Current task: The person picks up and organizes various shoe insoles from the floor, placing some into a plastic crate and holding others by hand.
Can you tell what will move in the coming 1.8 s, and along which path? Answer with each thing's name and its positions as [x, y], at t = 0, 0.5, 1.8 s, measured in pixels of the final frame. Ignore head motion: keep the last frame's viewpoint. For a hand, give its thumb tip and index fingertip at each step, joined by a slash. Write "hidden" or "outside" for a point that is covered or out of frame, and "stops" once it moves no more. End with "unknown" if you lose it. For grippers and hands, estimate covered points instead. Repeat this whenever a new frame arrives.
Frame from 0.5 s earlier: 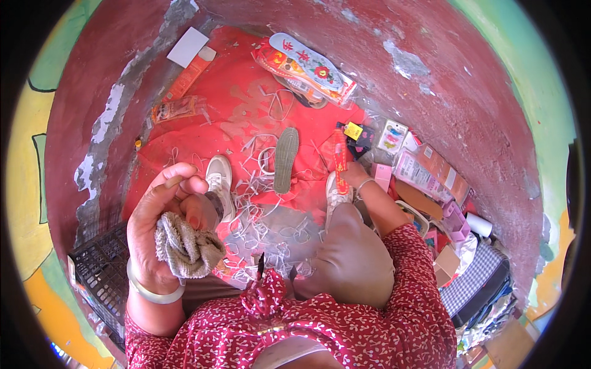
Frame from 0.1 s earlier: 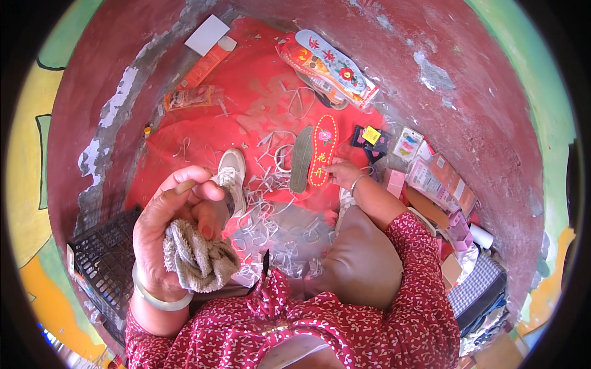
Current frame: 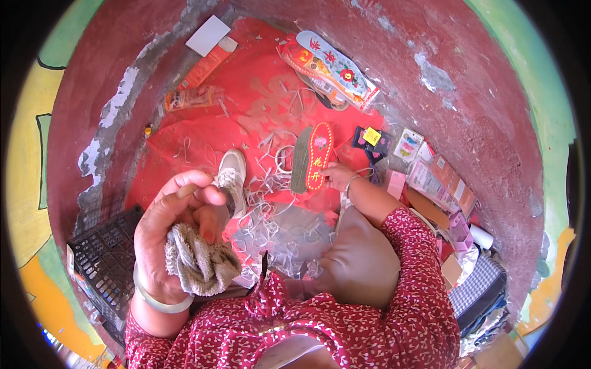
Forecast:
red embroidered insole: [319, 157] [327, 151] [366, 204]
olive green insole: [300, 161] [319, 174] [400, 178]
crumpled grey-beige cloth: [200, 262] [198, 258] [235, 248]
left hand: [176, 188]/[202, 176] [177, 186]/[200, 177] [227, 175]/[248, 169]
right hand: [318, 171]/[315, 166] [332, 167]/[327, 164] [445, 188]/[444, 187]

